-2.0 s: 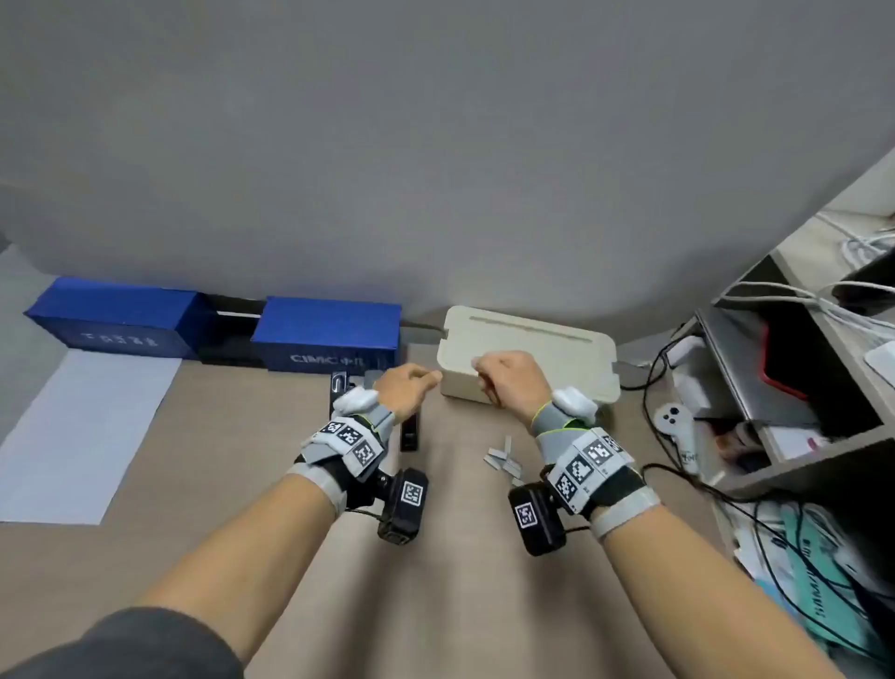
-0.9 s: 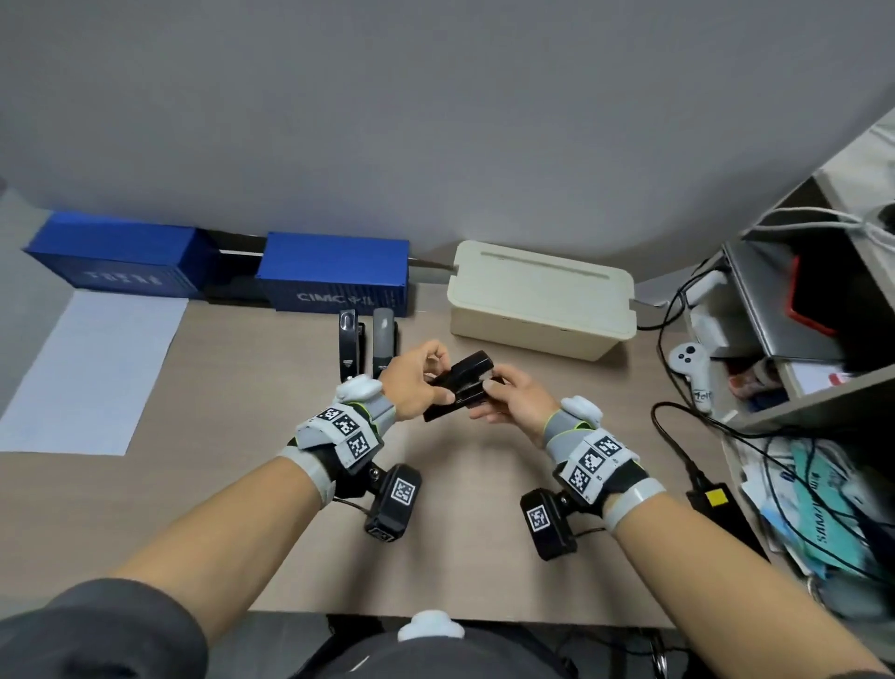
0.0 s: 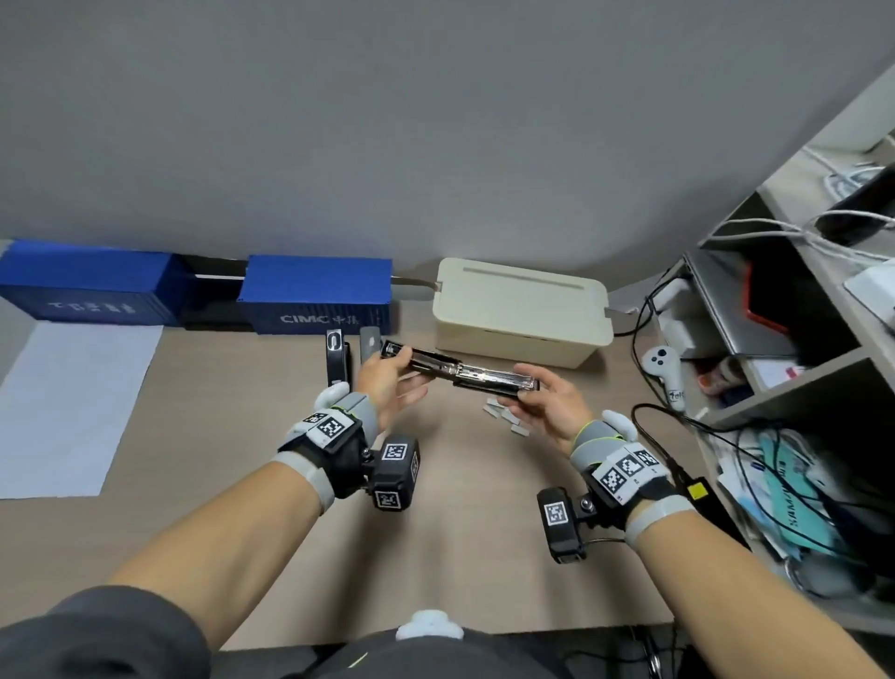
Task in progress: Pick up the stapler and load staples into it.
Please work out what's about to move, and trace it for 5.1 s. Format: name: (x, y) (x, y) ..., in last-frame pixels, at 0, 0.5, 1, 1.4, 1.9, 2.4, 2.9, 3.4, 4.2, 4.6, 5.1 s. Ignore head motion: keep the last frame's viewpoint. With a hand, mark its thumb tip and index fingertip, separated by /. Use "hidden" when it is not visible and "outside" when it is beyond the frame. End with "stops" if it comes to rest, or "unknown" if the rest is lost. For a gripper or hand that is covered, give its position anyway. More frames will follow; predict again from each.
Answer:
slim black stapler: (459, 371) (455, 381) (416, 402) (422, 400) (430, 400) (429, 402) (433, 403) (426, 409) (413, 414) (416, 414) (424, 405)
strip of staples: (519, 430) (519, 430) (520, 427) (513, 406) (479, 396) (470, 402) (465, 405) hidden hidden hidden hidden
strip of staples: (510, 417) (510, 417) (510, 417) (510, 417) (510, 417) (510, 417) (510, 417) (510, 417) (510, 417) (518, 417) (496, 393)
left hand: (411, 351)/(418, 354) (445, 365)/(446, 368) (405, 385)/(408, 389) (417, 383)/(415, 388) (426, 383)/(425, 389) (431, 383)/(430, 390) (433, 384)/(435, 392) (418, 392)/(418, 398) (402, 393)/(400, 403) (405, 395)/(403, 402) (412, 387)/(412, 392)
right hand: (518, 401)/(512, 370) (531, 410)/(522, 388) (515, 437)/(517, 433) (513, 413)/(516, 410) (479, 400)/(476, 391) (467, 406)/(463, 395) (464, 408)/(460, 398) (515, 386)/(507, 385) (509, 429)/(512, 425) (523, 431)/(521, 431) (501, 395)/(495, 392)

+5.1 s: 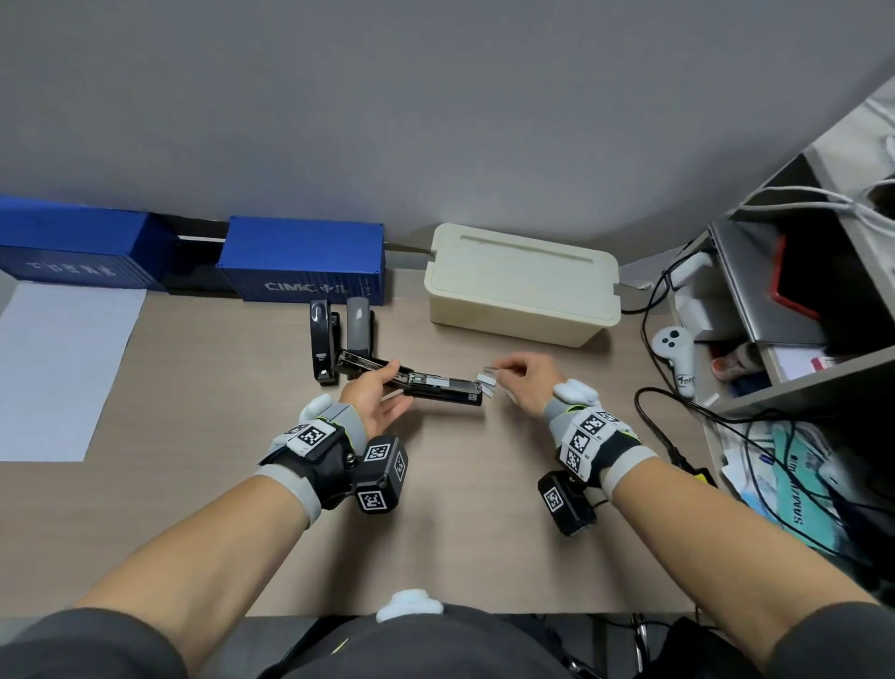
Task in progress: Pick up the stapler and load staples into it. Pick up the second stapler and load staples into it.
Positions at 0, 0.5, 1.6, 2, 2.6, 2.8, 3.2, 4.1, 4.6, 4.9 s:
slim black stapler: (414, 381) (411, 374) (410, 374) (413, 375) (418, 375) (430, 372) (435, 364) (414, 354) (420, 342) (411, 333)
strip of staples: (488, 372) (466, 371) (469, 372) (464, 376) hidden hidden hidden hidden hidden hidden
left hand: (400, 363)/(400, 368) (399, 353)/(398, 359) (397, 353)/(397, 363) (400, 353)/(401, 363) (404, 353)/(404, 355) (416, 360)/(414, 347) (426, 370)/(426, 351) (370, 342)/(354, 328) (379, 339)/(348, 313) (368, 344)/(352, 316)
right hand: (494, 375)/(488, 371) (472, 376)/(465, 366) (473, 375)/(467, 365) (470, 379)/(463, 368) (470, 391)/(467, 376) (471, 387)/(465, 371) (448, 348)/(467, 334) (398, 353)/(409, 353) (410, 337)/(420, 345) (399, 327)/(417, 329)

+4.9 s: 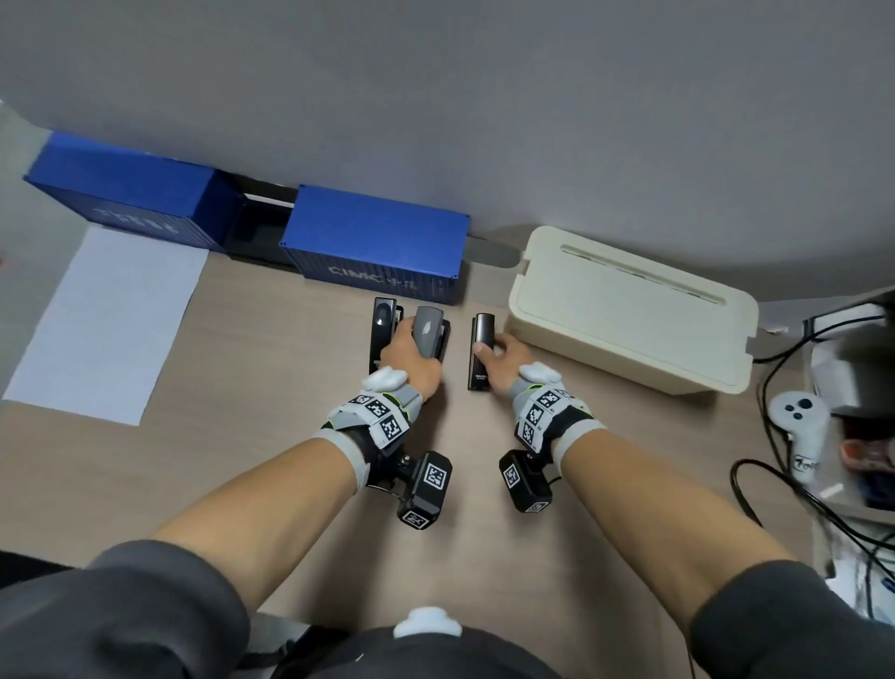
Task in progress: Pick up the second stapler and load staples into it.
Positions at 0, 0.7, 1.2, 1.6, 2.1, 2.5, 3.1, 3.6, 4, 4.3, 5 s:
gray stapler: (428, 336) (463, 426) (492, 449) (497, 413) (476, 396) (457, 407) (451, 409) (439, 413) (443, 427) (440, 435) (459, 450)
strip of staples: hidden hidden hidden (556, 417) (556, 417) (556, 417) (556, 417) (547, 426) (563, 428) (577, 430) (543, 425)
left hand: (432, 359)/(418, 320) (473, 418)/(468, 371) (457, 360)/(450, 357) (480, 353)/(490, 361) (455, 361)/(460, 364) (438, 375)/(445, 379) (434, 376)/(438, 377) (422, 382)/(427, 384) (428, 394)/(432, 394) (430, 395)/(431, 396) (446, 402)/(450, 402)
right hand: (468, 341)/(486, 339) (497, 386)/(489, 395) (570, 415)/(557, 412) (596, 402)/(586, 396) (596, 444)/(598, 444) (575, 450)/(582, 454) (568, 449)/(572, 443) (541, 438)/(547, 433) (553, 445)/(558, 445) (579, 428)/(581, 425) (547, 433)/(543, 419)

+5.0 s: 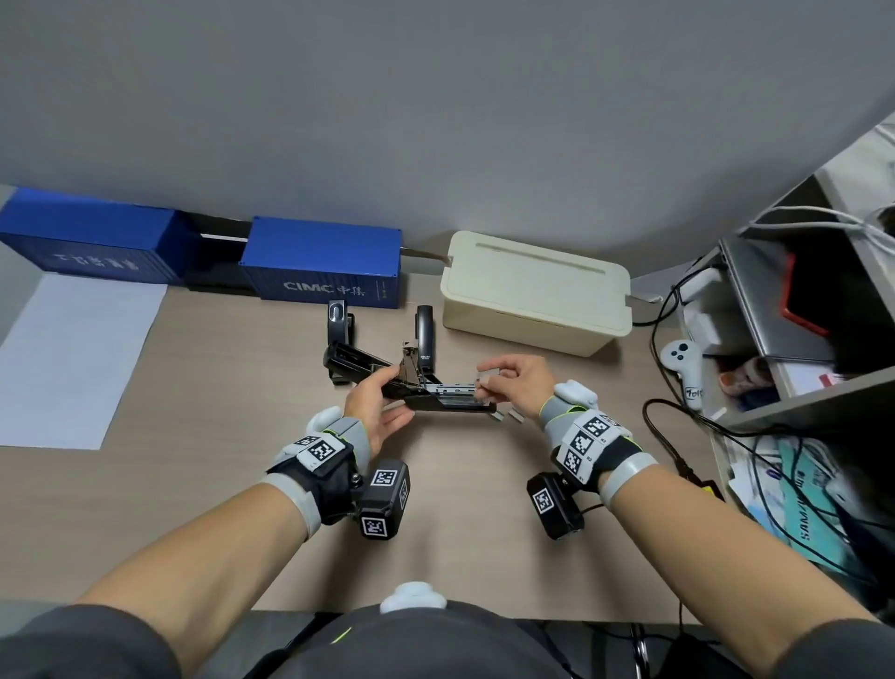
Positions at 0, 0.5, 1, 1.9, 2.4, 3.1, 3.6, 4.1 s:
strip of staples: (482, 378) (455, 381) (454, 385) hidden hidden hidden hidden hidden
strip of staples: (512, 376) (512, 376) (512, 376) (512, 376) (502, 381) (472, 370) stops
left hand: (399, 368)/(403, 374) (404, 361)/(412, 365) (408, 362)/(416, 369) (391, 371)/(394, 379) (382, 367)/(385, 375) (390, 362)/(394, 368) stops
right hand: (485, 381)/(481, 371) (461, 384)/(456, 377) (460, 386)/(456, 379) (524, 381)/(526, 389) (499, 377)/(511, 385) (477, 374)/(477, 364) stops

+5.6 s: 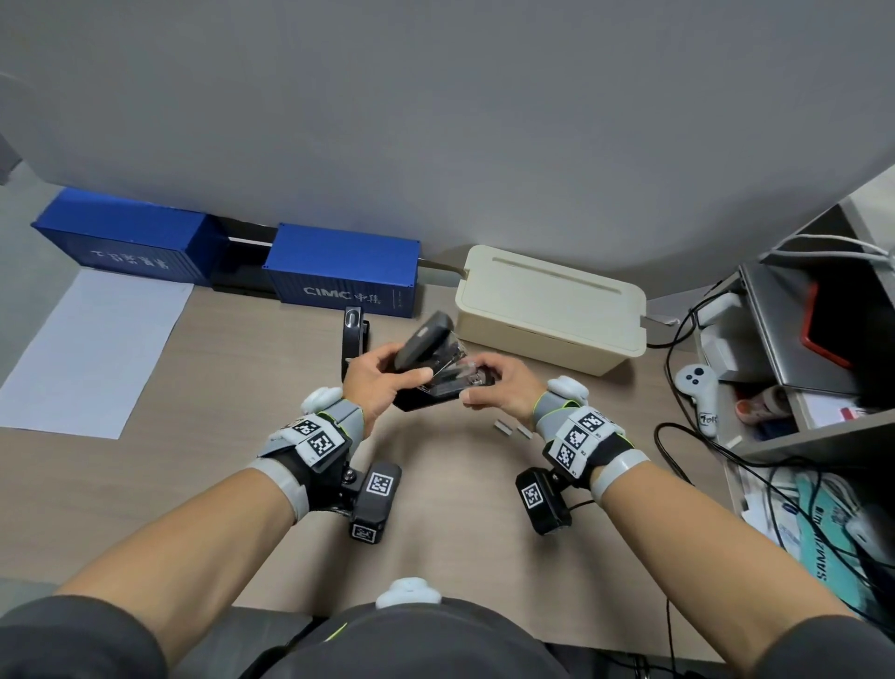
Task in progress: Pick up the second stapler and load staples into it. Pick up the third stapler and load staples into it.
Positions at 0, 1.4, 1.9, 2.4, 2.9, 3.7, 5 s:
gray stapler: (435, 367) (383, 351) (390, 347) (393, 345) stops
large black stapler: (354, 340) (362, 343) (361, 346) (330, 361) (423, 368) (456, 383) (423, 394)
left hand: (430, 374)/(419, 352) (354, 342)/(349, 322) (368, 346)/(358, 335) (325, 354)/(329, 353) (400, 353)/(415, 360) (420, 403)/(439, 389) (422, 411)/(416, 386)
right hand: (465, 399)/(462, 371) (388, 331)/(384, 337) (376, 320)/(398, 329) (392, 324)/(408, 325) (459, 355)/(442, 352) (499, 376)/(490, 372) (520, 433)/(524, 424)

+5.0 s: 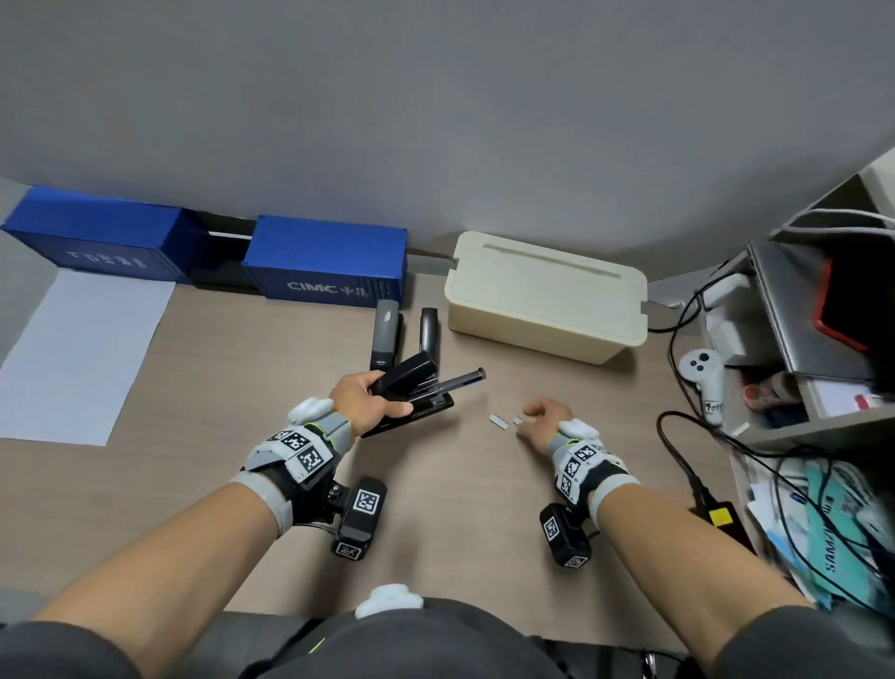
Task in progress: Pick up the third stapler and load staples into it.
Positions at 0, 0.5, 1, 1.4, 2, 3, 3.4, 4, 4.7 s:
strip of staples: (498, 421) (495, 408) (479, 389) (472, 400) (471, 401) hidden hidden hidden hidden
strip of staples: (517, 421) (517, 421) (517, 421) hidden hidden (520, 423) (500, 390) (475, 388) (476, 392)
right hand: (517, 427)/(521, 417) (493, 408)/(498, 411) (478, 389)/(473, 379) (466, 405)/(462, 395) (468, 406)/(462, 398) (515, 431)/(522, 423) (508, 392)/(502, 395) (473, 393)/(467, 385) (473, 397)/(468, 391)

